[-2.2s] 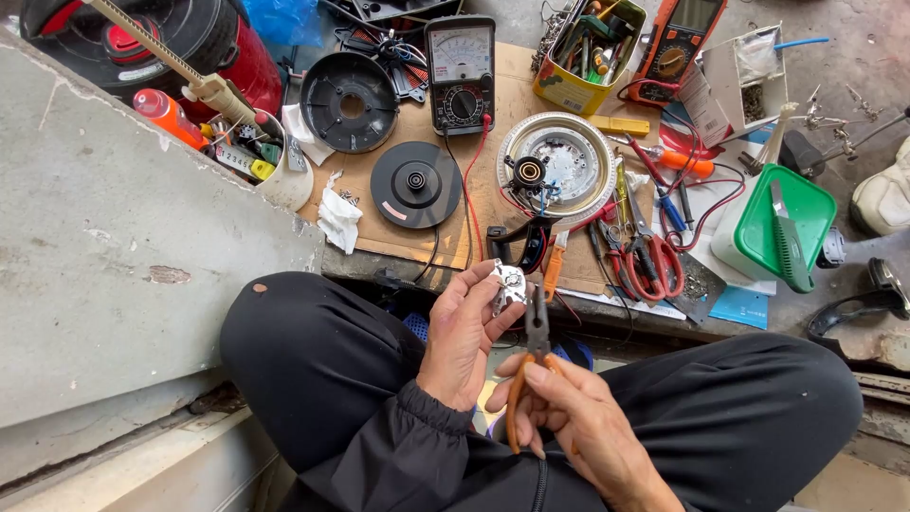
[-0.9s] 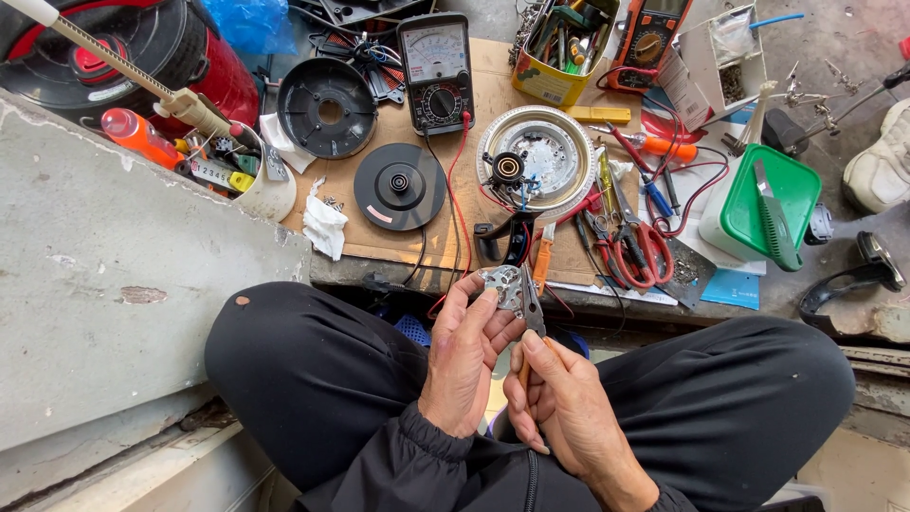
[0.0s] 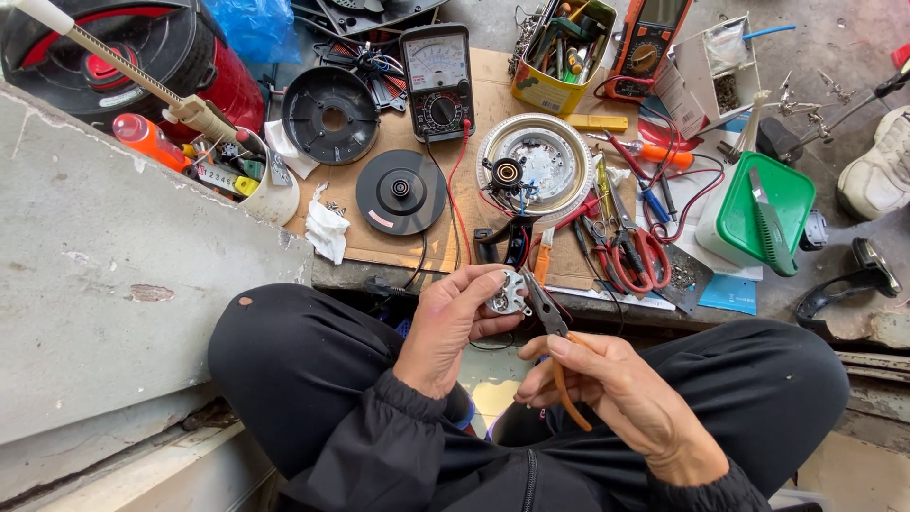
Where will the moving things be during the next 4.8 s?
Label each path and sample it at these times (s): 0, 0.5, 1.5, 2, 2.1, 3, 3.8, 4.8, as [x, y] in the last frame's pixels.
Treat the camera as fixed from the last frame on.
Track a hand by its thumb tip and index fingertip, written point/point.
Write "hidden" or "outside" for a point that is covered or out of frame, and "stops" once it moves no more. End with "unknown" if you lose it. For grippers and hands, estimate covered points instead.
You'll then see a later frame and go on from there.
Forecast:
orange-handled pliers: [556, 338] [526, 353] [536, 334] [535, 332] [536, 330] [555, 298] [593, 223] hidden
small silver metal plate: [508, 293] [512, 288] [512, 293] [512, 293] [511, 293] [520, 242] [447, 201] [466, 181]
black wired kettle connector: [506, 175] [506, 175] [506, 175] [506, 175] [506, 175] [506, 175] [506, 175] [545, 159]
left hand: [495, 277]/[509, 271] [493, 284]/[495, 268] [494, 292]/[502, 278] [496, 293]/[503, 278] [495, 292]/[503, 278] [476, 231]/[498, 223] [441, 206]/[433, 199] [547, 181]/[531, 167]
right hand: [557, 338]/[525, 356] [527, 355]/[495, 369] [539, 335]/[522, 370] [540, 335]/[526, 373] [540, 333]/[525, 372] [554, 304]/[537, 322] [584, 236]/[598, 222] [554, 178]/[547, 141]

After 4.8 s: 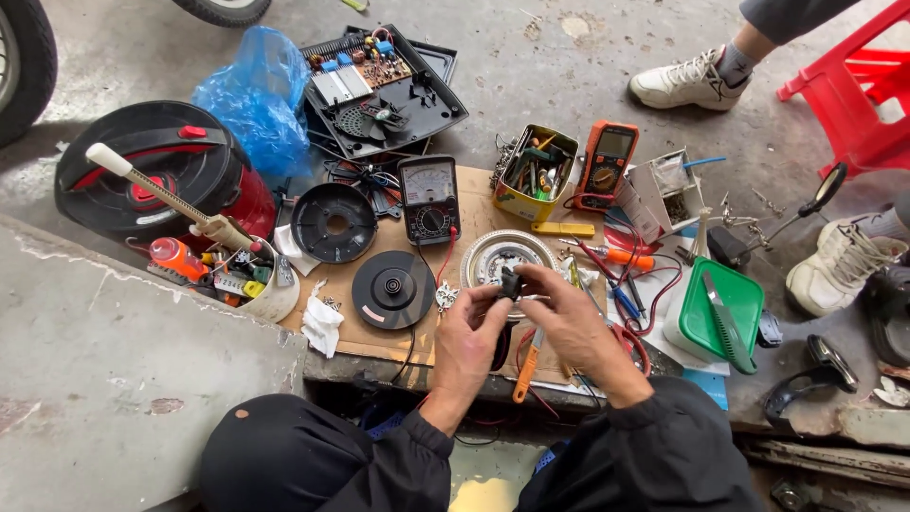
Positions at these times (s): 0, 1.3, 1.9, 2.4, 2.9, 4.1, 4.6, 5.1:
black wired kettle connector: [510, 284] [539, 304] [551, 303] [555, 302] [551, 300] [555, 304] [555, 302] [546, 303]
left hand: [513, 303]/[501, 288] [414, 329]/[408, 307] [465, 272]/[469, 268] [495, 269]/[493, 265] [500, 270]/[496, 266] [501, 282]/[504, 277] [506, 279]/[502, 276] [534, 305]/[533, 308]
right hand: [520, 300]/[514, 265] [561, 315]/[557, 282] [572, 312]/[569, 284] [572, 311]/[566, 284] [568, 308]/[566, 282] [571, 309]/[569, 285] [571, 305]/[570, 282] [595, 290]/[586, 284]

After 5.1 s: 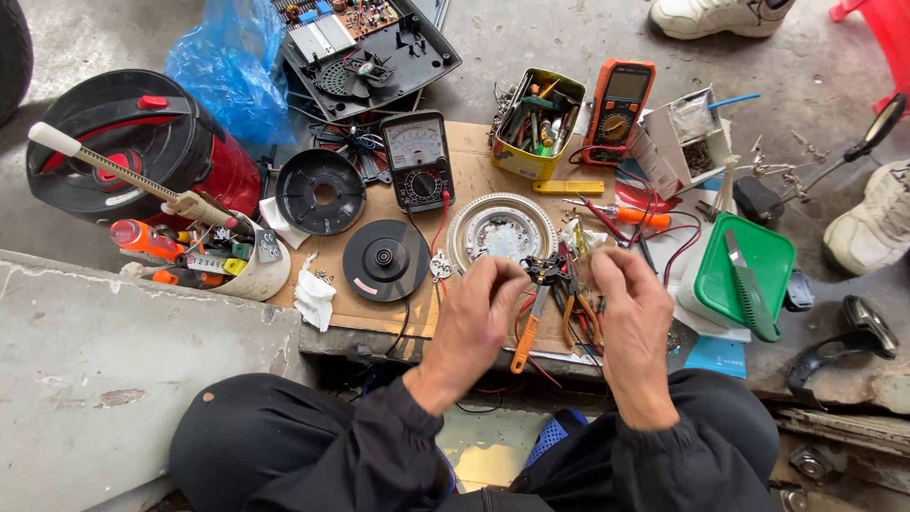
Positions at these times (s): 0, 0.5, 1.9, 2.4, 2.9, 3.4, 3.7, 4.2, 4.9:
black wired kettle connector: [543, 270] [543, 270] [545, 273] [530, 297] [493, 297] [491, 299] [493, 299] [490, 296] [503, 296]
small black plastic lever: hidden hidden hidden hidden hidden hidden hidden [493, 222] [539, 290]
left hand: [523, 278]/[524, 281] [530, 347]/[530, 335] [455, 222]/[463, 207] [526, 306]/[534, 298] [482, 307]/[493, 293] [477, 307]/[484, 287] [479, 307]/[486, 288] [476, 303]/[484, 286] [491, 310]/[497, 282]
right hand: [597, 257]/[589, 250] [554, 337]/[547, 330] [559, 250]/[557, 250] [551, 280]/[546, 273] [543, 285]/[535, 280] [514, 249]/[514, 249] [512, 234]/[512, 228] [503, 229]/[503, 220] [553, 286]/[553, 282]

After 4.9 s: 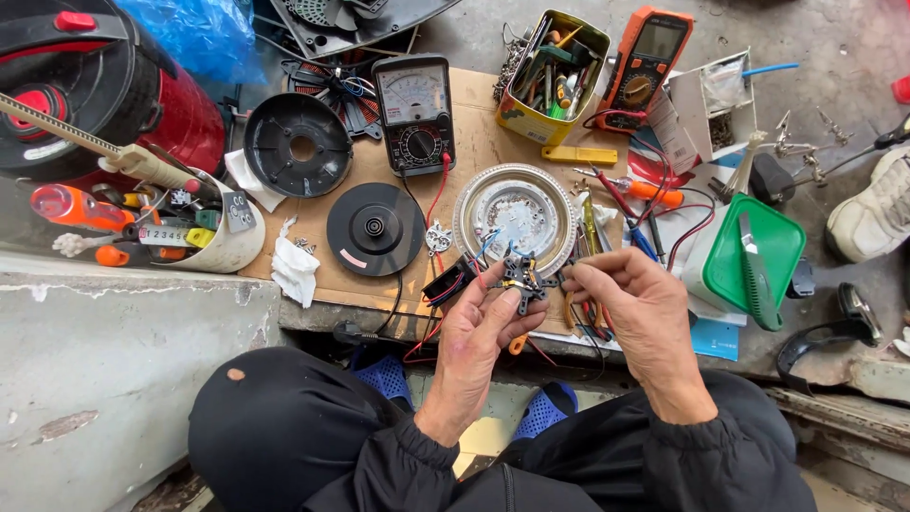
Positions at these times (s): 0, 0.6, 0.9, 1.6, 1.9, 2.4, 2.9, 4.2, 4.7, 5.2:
black wired kettle connector: [522, 280] [543, 278] [547, 279] [547, 278] [549, 278] [550, 278] [556, 277] [548, 276] [554, 278] [546, 280]
small black plastic lever: [563, 276] [583, 267] [580, 272] [583, 277] [585, 277] [586, 277] [579, 272] hidden [583, 263] hidden
left hand: [511, 298]/[514, 263] [542, 297]/[527, 258] [546, 296]/[531, 259] [518, 280]/[530, 257] [521, 280]/[531, 255] [522, 279]/[530, 256] [531, 282]/[534, 258] [540, 287]/[538, 261] [532, 285]/[538, 263] [515, 280]/[527, 265]
right hand: [581, 273]/[579, 267] [597, 277]/[596, 262] [594, 277]/[589, 265] [600, 276]/[589, 264] [599, 276]/[591, 263] [600, 278]/[593, 264] [583, 282]/[587, 267] [561, 275]/[561, 261] [600, 270]/[587, 253] [561, 291]/[571, 260]

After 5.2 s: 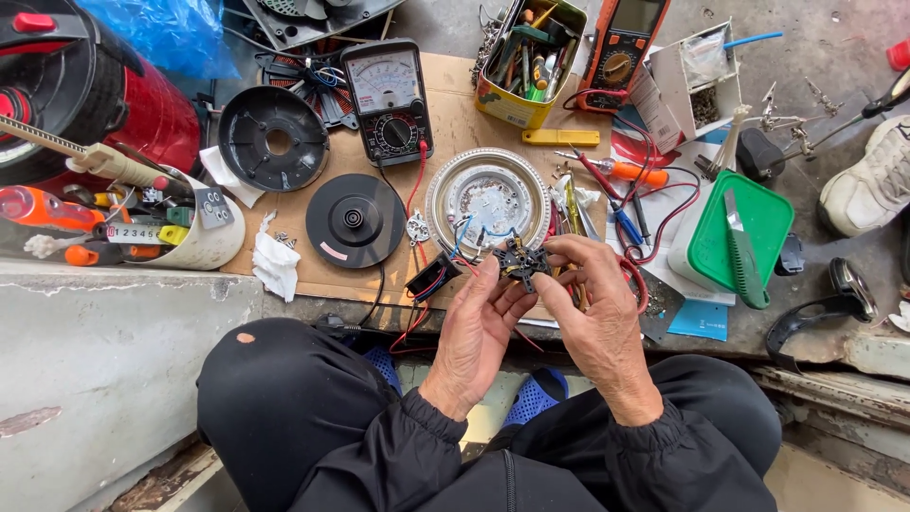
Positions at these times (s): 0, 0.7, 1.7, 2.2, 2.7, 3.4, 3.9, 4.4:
black wired kettle connector: [522, 263] [522, 261] [487, 280] [480, 281] [480, 283] [489, 283] [505, 280] [494, 278]
left hand: [492, 265]/[506, 248] [499, 267]/[511, 244] [463, 270]/[480, 274] [460, 268]/[477, 273] [458, 267]/[474, 273] [466, 275]/[483, 270] [485, 279]/[497, 257] [490, 283]/[497, 261]
right hand: [535, 275]/[545, 242] [526, 272]/[532, 249] [493, 275]/[486, 263] [493, 269]/[477, 262] [497, 275]/[484, 271] [516, 273]/[493, 262] [522, 277]/[519, 263] [515, 283]/[514, 276]

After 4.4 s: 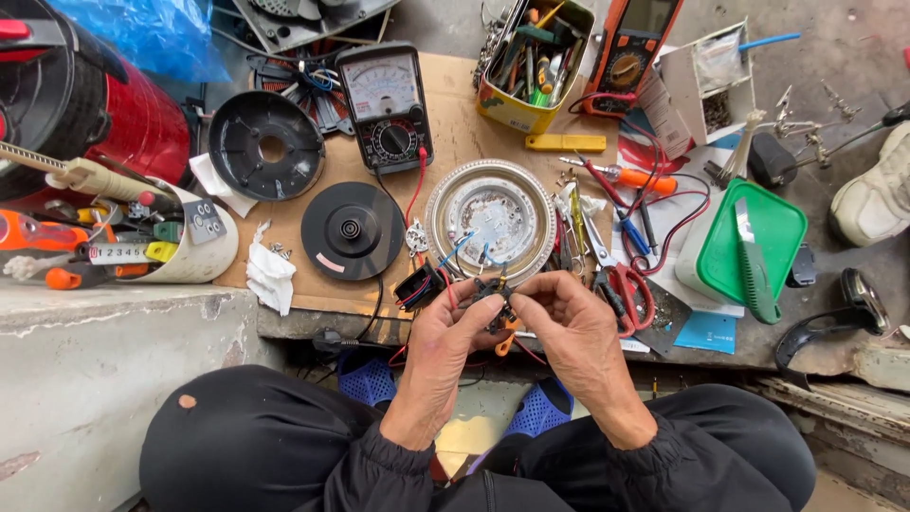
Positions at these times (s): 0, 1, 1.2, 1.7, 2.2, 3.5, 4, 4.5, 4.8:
black wired kettle connector: [496, 300] [492, 297] [492, 296] [498, 297] [497, 293] [498, 293] [506, 292] [513, 289] [513, 289]
left hand: [493, 307]/[499, 282] [487, 302]/[493, 287] [489, 300]/[497, 282] [493, 300]/[500, 279] [496, 299]/[503, 278] [493, 300]/[501, 280] [497, 304]/[503, 267] [513, 309]/[506, 269] [515, 311]/[505, 269]
right hand: [518, 306]/[517, 297] [504, 219]/[514, 209] [508, 210]/[519, 206] [526, 200]/[523, 192] [516, 199]/[514, 190] [505, 212]/[511, 213] [531, 281]/[529, 275] [528, 286]/[529, 287] [530, 287]/[531, 287]

